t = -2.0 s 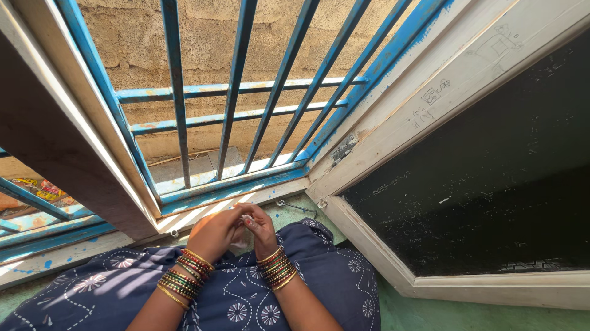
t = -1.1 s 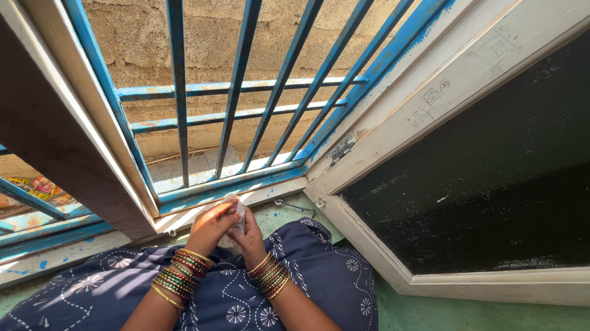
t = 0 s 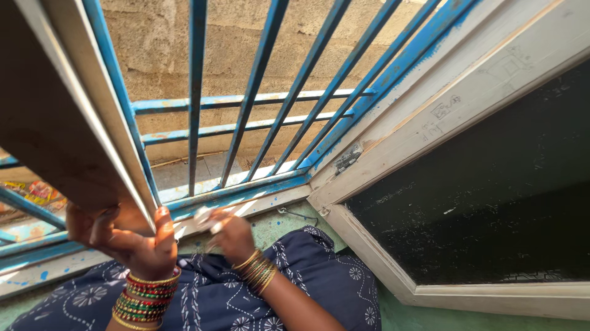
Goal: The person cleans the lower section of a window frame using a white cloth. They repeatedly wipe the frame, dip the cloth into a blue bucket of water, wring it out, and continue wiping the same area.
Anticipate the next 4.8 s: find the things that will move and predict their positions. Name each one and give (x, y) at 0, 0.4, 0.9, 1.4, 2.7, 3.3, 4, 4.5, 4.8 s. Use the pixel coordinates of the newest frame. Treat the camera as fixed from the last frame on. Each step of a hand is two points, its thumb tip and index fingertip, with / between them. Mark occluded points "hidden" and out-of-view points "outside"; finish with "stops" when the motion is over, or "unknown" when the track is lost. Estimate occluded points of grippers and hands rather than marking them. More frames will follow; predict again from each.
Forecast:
white cloth: (206, 220) (275, 195) (248, 204) (214, 214) (199, 234) (241, 226) (221, 229) (228, 244) (223, 239)
left hand: (159, 208)/(113, 209) (156, 203)/(116, 202) (154, 212)/(113, 202) (147, 213)/(122, 189) (172, 231)/(171, 223) (222, 220)/(218, 220) (218, 219)/(213, 214) (224, 219)/(216, 223) (219, 214)/(209, 217)
right hand: (214, 229)/(209, 219) (282, 189)/(293, 179) (222, 198)/(227, 194) (217, 209)/(216, 198) (221, 220)/(219, 207) (262, 209)/(251, 196) (222, 226)/(225, 215) (227, 226)/(227, 218) (223, 232)/(225, 223)

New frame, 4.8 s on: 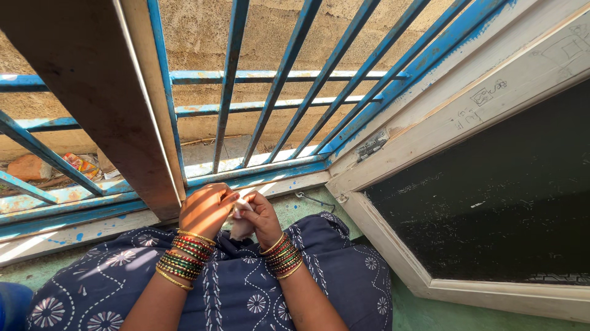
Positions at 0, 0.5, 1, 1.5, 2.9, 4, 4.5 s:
white cloth: (242, 219) (245, 209) (210, 184) (215, 184) (238, 208) (239, 209) (211, 205)
left hand: (238, 195)/(228, 197) (229, 190)/(226, 193) (128, 183)/(99, 168) (133, 180)/(109, 154) (148, 181)/(113, 155) (156, 182)/(117, 159) (191, 207)/(167, 191)
right hand: (242, 213)/(244, 204) (242, 192)/(243, 190) (210, 184)/(212, 180) (208, 182)/(211, 179) (185, 193)/(188, 183) (191, 190)/(190, 183) (210, 197)/(206, 195)

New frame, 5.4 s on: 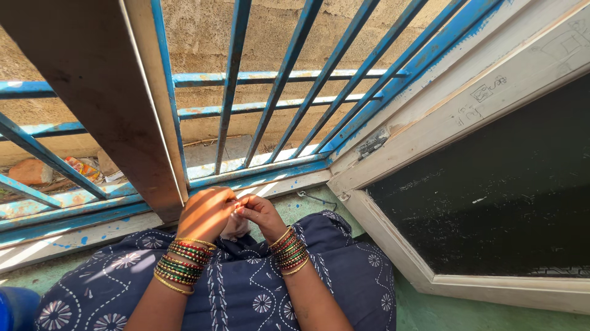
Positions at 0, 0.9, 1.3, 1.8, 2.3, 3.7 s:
white cloth: (235, 224) (245, 204) (256, 202) (193, 213) (239, 211) (251, 203)
left hand: (237, 201)/(233, 200) (231, 195)/(231, 188) (152, 186)/(125, 172) (153, 210)/(130, 176) (167, 206)/(141, 176) (237, 197)/(246, 194)
right hand: (239, 211)/(236, 211) (242, 197)/(244, 192) (218, 189)/(219, 188) (203, 209)/(196, 205) (194, 201)/(193, 190) (268, 201)/(250, 193)

